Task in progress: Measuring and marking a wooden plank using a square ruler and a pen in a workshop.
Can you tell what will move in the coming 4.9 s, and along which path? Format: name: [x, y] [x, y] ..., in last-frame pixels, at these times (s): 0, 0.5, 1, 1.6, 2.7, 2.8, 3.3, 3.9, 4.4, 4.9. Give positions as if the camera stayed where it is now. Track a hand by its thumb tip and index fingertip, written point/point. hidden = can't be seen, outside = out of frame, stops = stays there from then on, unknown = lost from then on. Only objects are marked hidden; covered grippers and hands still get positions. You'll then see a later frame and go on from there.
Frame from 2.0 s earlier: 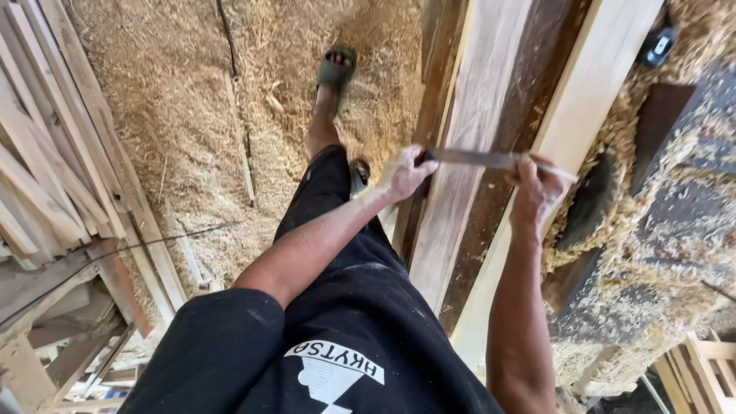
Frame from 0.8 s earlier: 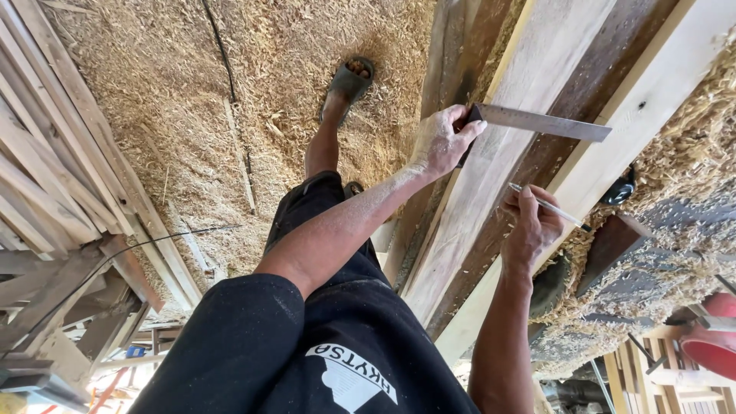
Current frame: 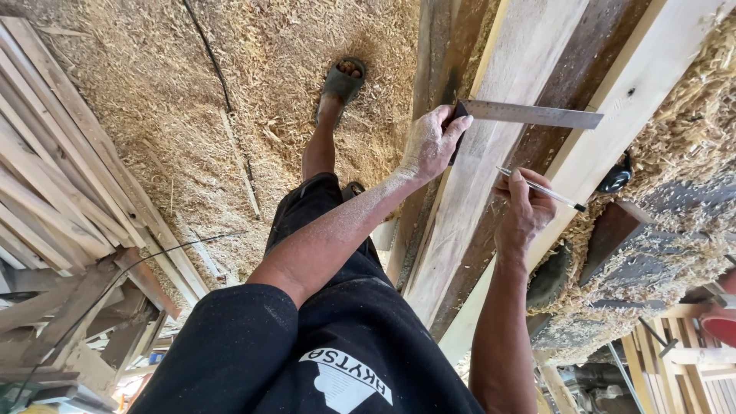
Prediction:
metal try square with black handle: [517, 113] [528, 114] [531, 116] [530, 117] [500, 125] [495, 150] outside outside outside outside
clear pen with black end: [542, 189] [538, 172] [535, 163] [535, 163] [553, 131] [584, 151] [643, 54] [645, 6] [650, 10] [655, 10]
left hand: [471, 116]/[462, 123] [479, 114]/[468, 120] [483, 118]/[469, 119] [483, 119]/[469, 123] [468, 125]/[456, 129] [463, 154]/[454, 147] outside outside outside outside
right hand: [519, 175]/[518, 171] [512, 158]/[511, 153] [513, 152]/[511, 149] [511, 153]/[510, 150] [520, 110]/[517, 106] [563, 131]/[555, 131] [621, 33]/[607, 44] [614, 1]/[600, 10] [616, 9]/[606, 15] [617, 9]/[609, 13]

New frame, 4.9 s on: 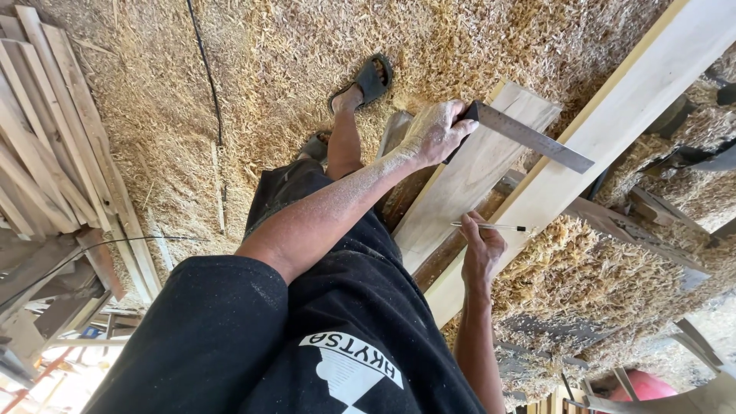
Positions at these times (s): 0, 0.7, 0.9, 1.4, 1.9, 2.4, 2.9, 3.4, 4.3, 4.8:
metal try square with black handle: [523, 135] [520, 133] [521, 133] [523, 136] [536, 141] [533, 147] [502, 134] [379, 194] [356, 336] [267, 391]
clear pen with black end: [490, 227] [493, 226] [492, 226] [541, 186] [536, 134] [533, 138] [560, 193] [423, 305] [338, 322] hidden
long pale wooden plank: [444, 299] [444, 299] [444, 299] [444, 299] [444, 299] [444, 299] [444, 299] [444, 299] [444, 299] [407, 363]
left hand: [474, 123]/[469, 121] [476, 122]/[465, 118] [473, 126]/[462, 117] [480, 125]/[466, 109] [479, 129]/[471, 115] [481, 139]/[472, 123] [450, 124]/[444, 111] [327, 186]/[333, 174] [316, 326]/[334, 332] [411, 301]/[450, 309]
right hand: [468, 219]/[469, 214] [471, 217]/[471, 213] [470, 219]/[470, 215] [514, 162]/[505, 169] [516, 120]/[517, 114] [516, 125]/[516, 122] [546, 160]/[543, 158] [427, 286]/[425, 280] [339, 322]/[343, 294] [270, 376]/[270, 367]

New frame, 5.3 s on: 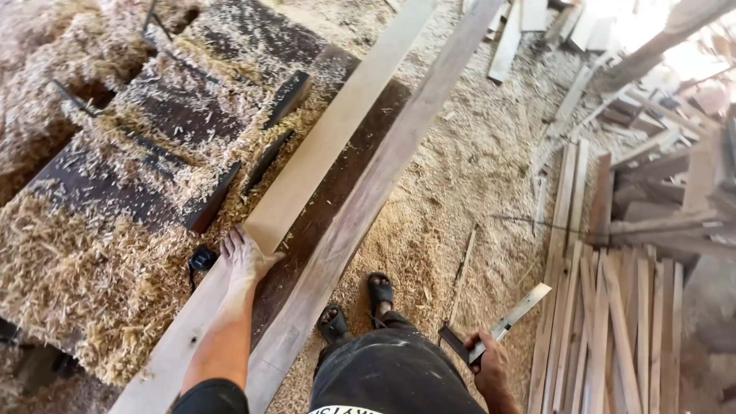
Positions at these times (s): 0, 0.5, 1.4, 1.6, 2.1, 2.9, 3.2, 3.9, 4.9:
metal try square with black handle: [506, 323] [512, 351] [496, 338] [496, 338] [505, 346] [477, 309] [477, 295] [495, 330] [442, 192]
clear pen with black end: hidden hidden hidden hidden hidden hidden [446, 345] hidden [485, 200]
long pale wooden plank: [313, 155] [307, 164] [302, 172] [300, 171] [289, 181] [306, 190] [324, 193] [360, 204] [366, 194]
left hand: [286, 256]/[236, 221] [274, 254]/[242, 226] [258, 269]/[265, 258] [252, 268]/[260, 264] [240, 261]/[250, 268] [259, 298]/[249, 323] [270, 299]/[267, 323] [333, 275]/[293, 256] [419, 197]/[424, 199]
right hand: [484, 328]/[474, 338] [491, 351]/[477, 358] [476, 341]/[462, 349] [476, 340]/[464, 347] [482, 347]/[470, 358] [457, 315]/[443, 331] [458, 301]/[447, 315] [475, 333]/[467, 341] [470, 198]/[470, 211]

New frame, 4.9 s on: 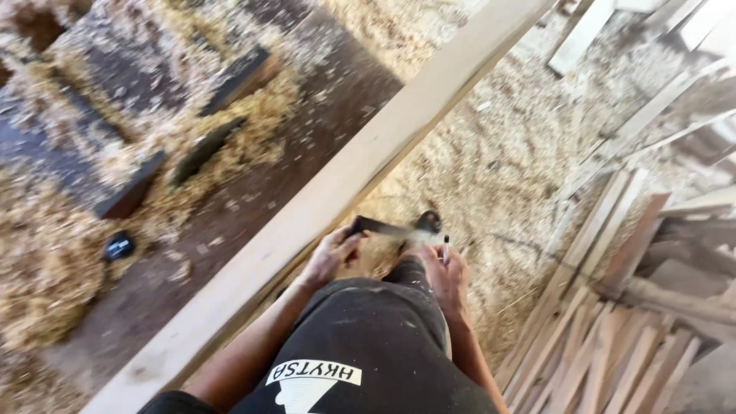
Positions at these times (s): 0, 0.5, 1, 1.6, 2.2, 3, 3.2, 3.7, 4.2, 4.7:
metal try square with black handle: [393, 231] [480, 142] [484, 41] [512, 1] outside outside outside outside outside [491, 14]
clear pen with black end: [445, 252] [533, 170] [543, 56] outside outside outside outside outside outside outside
left hand: [359, 235]/[368, 237] [444, 124]/[441, 130] [446, 27]/[438, 23] [487, 5]/[481, 1] outside outside outside outside outside [463, 25]/[456, 12]
right hand: [425, 247]/[426, 257] [524, 178]/[531, 169] [529, 66]/[530, 73] outside outside outside outside outside outside outside

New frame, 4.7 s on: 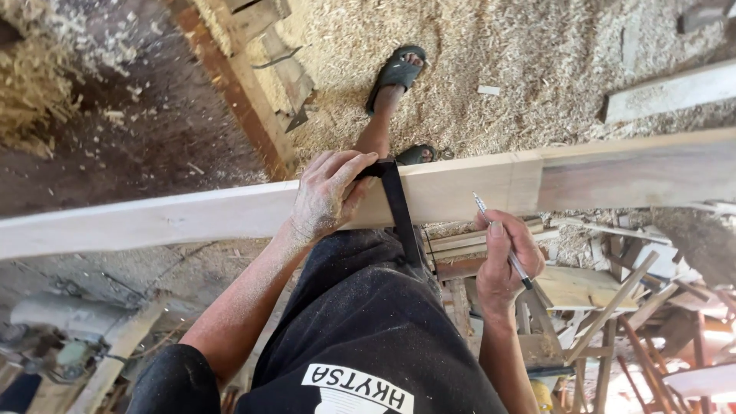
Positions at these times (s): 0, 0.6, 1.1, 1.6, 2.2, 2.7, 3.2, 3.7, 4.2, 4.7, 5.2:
metal try square with black handle: [399, 209] [367, 211] [279, 231] [266, 219] [275, 217] [272, 218] [275, 218] [276, 215] [165, 303] [103, 293] [90, 236]
clear pen with black end: [503, 241] [478, 242] [373, 264] [325, 245] [304, 233] [303, 233] [308, 230] [332, 230] [291, 279] [180, 276] [146, 270]
left hand: [368, 179]/[372, 155] [323, 175]/[316, 158] [248, 198]/[246, 183] [249, 200]/[247, 176] [257, 194]/[257, 171] [261, 195]/[252, 171] [264, 197]/[254, 172] [264, 197]/[256, 174] [118, 288]/[104, 283] [71, 281]/[50, 276] [75, 212]/[67, 199]
right hand: [494, 226]/[492, 214] [469, 237]/[475, 210] [365, 244]/[363, 234] [320, 222]/[315, 217] [299, 211]/[294, 207] [297, 212]/[293, 207] [301, 210]/[296, 205] [316, 211]/[319, 205] [275, 264]/[274, 260] [169, 268]/[165, 262] [144, 259]/[147, 245]

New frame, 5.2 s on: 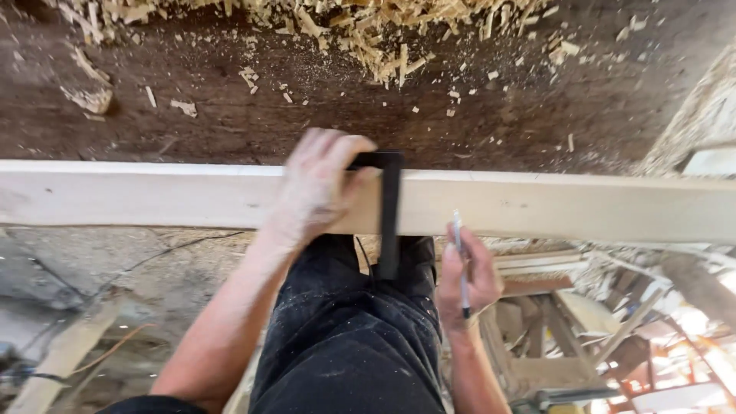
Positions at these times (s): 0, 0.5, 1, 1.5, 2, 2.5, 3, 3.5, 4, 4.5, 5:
metal try square with black handle: [390, 207] [458, 208] [462, 208] [463, 209] [462, 213] [220, 208] [169, 200] [205, 200] [217, 200] stops
clear pen with black end: [462, 265] [486, 237] [490, 233] [490, 232] [501, 232] [379, 264] [228, 264] [253, 238] [248, 230] [252, 229] [267, 224]
left hand: [373, 169]/[368, 149] [440, 180]/[446, 152] [444, 181]/[453, 153] [448, 178]/[451, 153] [447, 179]/[451, 155] [159, 179]/[140, 159] [142, 167]/[135, 141] [196, 174]/[182, 146] [198, 186]/[194, 145] [196, 182]/[192, 146] [201, 178]/[192, 146]
right hand: [455, 249]/[467, 231] [479, 219]/[490, 206] [482, 218]/[490, 203] [478, 216]/[487, 204] [488, 212]/[490, 206] [370, 245]/[370, 237] [224, 243]/[224, 234] [252, 219]/[254, 209] [245, 212]/[245, 202] [249, 211]/[245, 201] [265, 206]/[259, 203]

